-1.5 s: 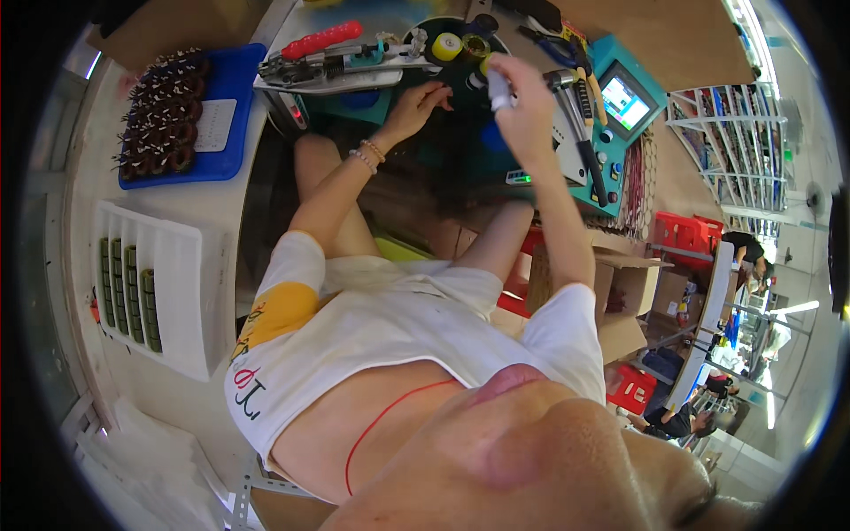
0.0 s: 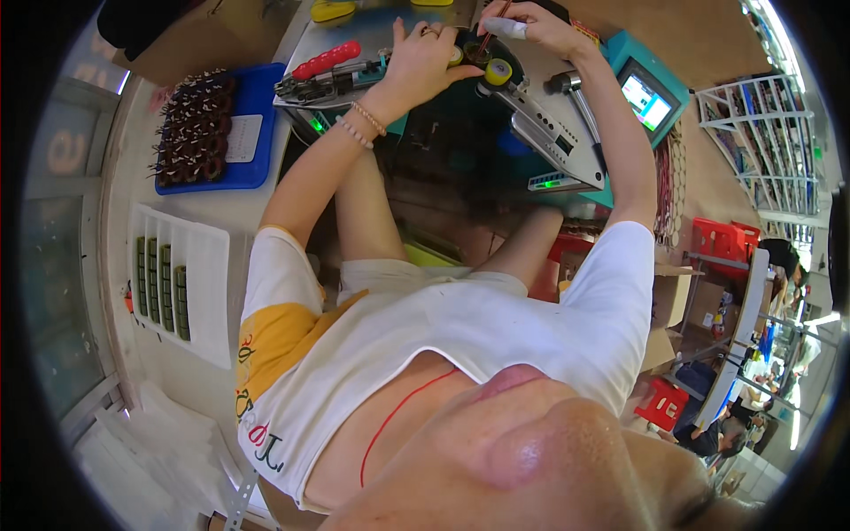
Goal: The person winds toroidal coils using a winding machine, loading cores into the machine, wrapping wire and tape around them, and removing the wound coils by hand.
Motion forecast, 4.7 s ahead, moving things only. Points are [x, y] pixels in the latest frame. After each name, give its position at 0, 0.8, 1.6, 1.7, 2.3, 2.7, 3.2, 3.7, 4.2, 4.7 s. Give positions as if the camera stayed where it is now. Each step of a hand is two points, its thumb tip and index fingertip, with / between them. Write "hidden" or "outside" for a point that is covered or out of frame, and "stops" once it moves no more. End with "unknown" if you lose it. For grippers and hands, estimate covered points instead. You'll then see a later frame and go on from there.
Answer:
red enamelled copper wire: [489, 35] [485, 14] [457, 102] [460, 100] [488, 33] [447, 124] [463, 101] [468, 115] [451, 159] [471, 114]
left hand: [471, 65]/[450, 32] [466, 69]/[451, 46] [465, 67]/[452, 43] [469, 66]/[457, 42] [472, 69]/[456, 51] [407, 112]/[409, 101] [475, 123]/[468, 112] [458, 130]/[474, 129] [468, 128]/[461, 107] [474, 139]/[477, 119]
right hand: [500, 35]/[476, 31] outside [428, 127]/[442, 130] [429, 120]/[442, 122] outside [511, 74]/[496, 43] [478, 59]/[471, 49] [476, 29]/[463, 21] [473, 102]/[457, 91] [473, 22]/[461, 18]

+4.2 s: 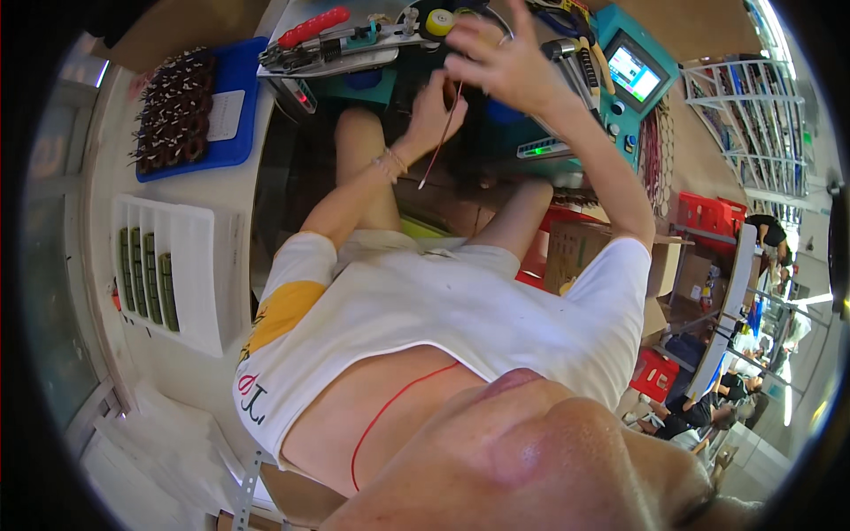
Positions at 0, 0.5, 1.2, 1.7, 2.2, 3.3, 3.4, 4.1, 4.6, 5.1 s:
green toroidal core with copper winding: [469, 21] [469, 21] [469, 21] [469, 19] hidden [434, 150] [432, 150] [422, 130] [406, 106] [410, 121]
mallet with steel shaft and black grip: [579, 88] [579, 88] [579, 88] [579, 88] [579, 88] [579, 88] [579, 88] [579, 88] [544, 129] [470, 132]
red toggle clamp handle: [313, 27] [313, 27] [313, 27] [313, 27] [263, 31] [303, 29] stops
red enamelled copper wire: [446, 126] [468, 80] [465, 101] [477, 92] [475, 89] [488, 260] [485, 255] [448, 207] [416, 165] [443, 169]
left hand: [461, 96]/[455, 75] [471, 105]/[473, 86] [457, 69]/[484, 79] [389, 1]/outside outside/[266, 4] [415, 102]/[476, 115] [417, 105]/[475, 118] [406, 86]/[437, 116] [386, 79]/[412, 98] [386, 80]/[415, 96]
right hand: [471, 68]/[455, 56] outside [574, 125]/[558, 104] [484, 20]/[475, 6] [451, 31]/[462, 14] [421, 182]/[442, 157] [420, 182]/[441, 159] [544, 118]/[539, 88] [550, 166]/[557, 154] [491, 184]/[492, 186]

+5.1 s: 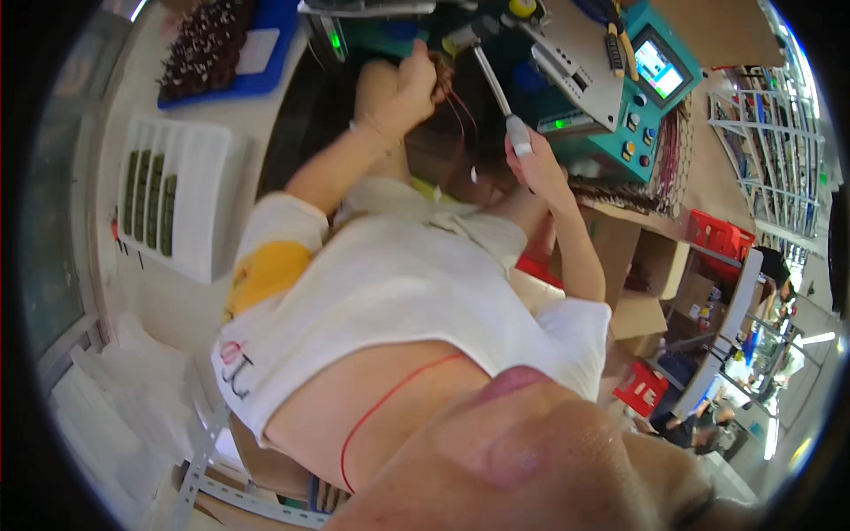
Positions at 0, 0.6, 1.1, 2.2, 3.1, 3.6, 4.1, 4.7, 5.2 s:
green toroidal core with copper winding: [440, 73] [450, 56] [489, 56] outside outside stops
mallet with steel shaft and black grip: [497, 90] [624, 70] [611, 67] stops
red enamelled copper wire: [466, 122] [461, 134] [495, 140] [483, 56] [479, 42] [456, 48] [487, 28] [475, 22] [479, 27]
left hand: [420, 33]/[447, 51] [444, 22]/[464, 40] [483, 26]/[503, 39] outside [462, 21]/[497, 44] [490, 46]/[485, 14] [490, 39]/[494, 37] [482, 47]/[485, 18] [478, 50]/[479, 38]
right hand: [512, 141]/[513, 144] [629, 114]/[639, 109] [503, 78]/[497, 51] [515, 9]/outside outside [508, 20]/outside outside [520, 10]/outside [496, 12]/[493, 3]

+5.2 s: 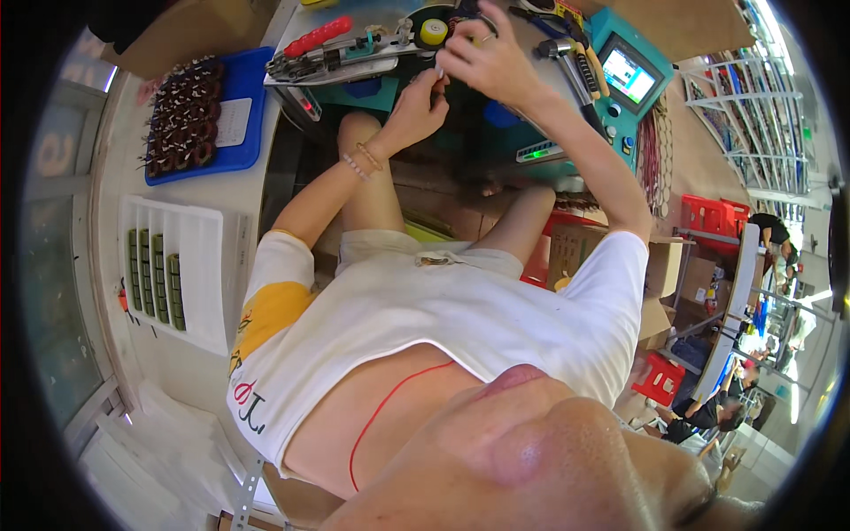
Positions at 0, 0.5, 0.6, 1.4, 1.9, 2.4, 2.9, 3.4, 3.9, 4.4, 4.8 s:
red toggle clamp handle: [317, 36] [317, 36] [317, 36] [317, 36] [317, 36] [317, 36] [317, 36] [317, 36] [317, 36] [263, 43] [260, 43]
red enamelled copper wire: [442, 77] [457, 79] [456, 79] [446, 69] [467, 22] [451, 40] [440, 53] [427, 54] hidden hidden hidden
left hand: [446, 99]/[445, 85] [439, 107]/[446, 90] [436, 115]/[442, 96] [427, 99]/[430, 80] [338, 191]/[343, 181] [359, 158]/[363, 146] [361, 143]/[361, 133] [359, 141]/[358, 132] [349, 75]/[349, 68] outside/[270, 12] outside/[308, 19]
right hand: [457, 61]/[452, 53] [466, 5]/[463, 1] [472, 9]/outside [451, 88]/[440, 83] [462, 13]/[455, 9] [442, 93]/[431, 89] [455, 50]/[433, 36] [461, 52]/[445, 48] [457, 78]/[449, 76] [456, 38]/[463, 23] [460, 45]/[468, 33]

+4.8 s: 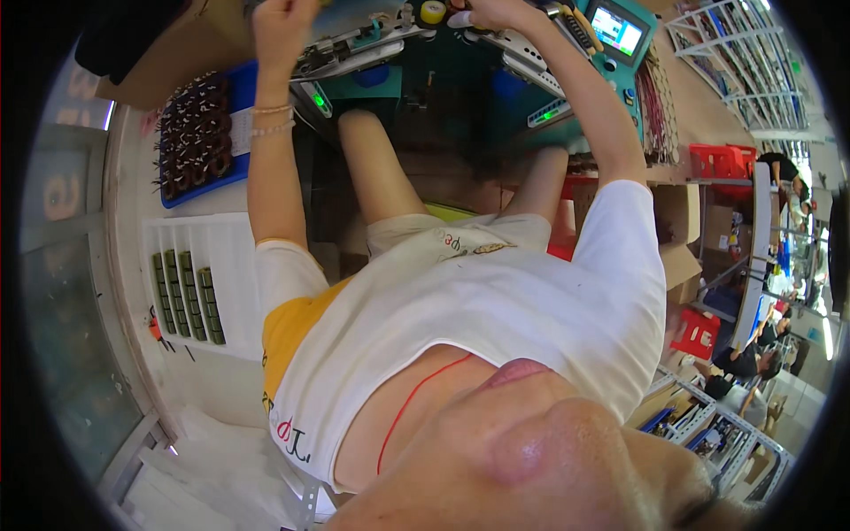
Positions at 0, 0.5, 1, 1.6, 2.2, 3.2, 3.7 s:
red toggle clamp handle: [263, 47] [261, 46] hidden hidden [320, 23] hidden hidden
left hand: outside/[308, 17] outside/[255, 26] outside/[342, 17] [325, 0]/[313, 32] outside/[322, 23] outside/[321, 25] [337, 3]/[327, 17]
right hand: [454, 22]/[458, 10] [453, 22]/[455, 8] [486, 6]/outside [645, 65]/[648, 70] [665, 89]/[669, 93] [644, 78]/[642, 76] [675, 43]/[668, 36]

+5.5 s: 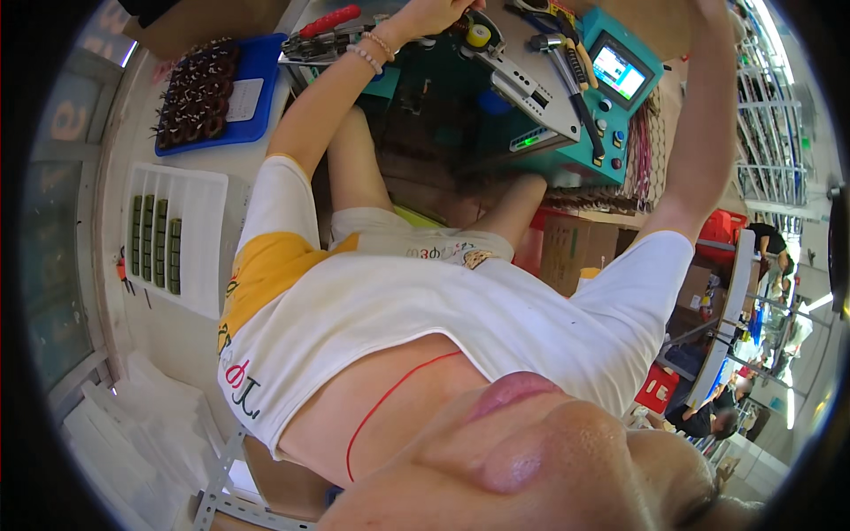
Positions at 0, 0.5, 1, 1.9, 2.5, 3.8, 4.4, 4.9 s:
red enamelled copper wire: [470, 13] [450, 34] hidden hidden [469, 20] [474, 14] hidden hidden
left hand: outside [416, 83]/[416, 73] [454, 67]/[454, 57] [404, 81]/[432, 101] [432, 102]/[438, 107] [424, 111]/[425, 101] [389, 128]/[393, 121] [392, 120]/[396, 111]

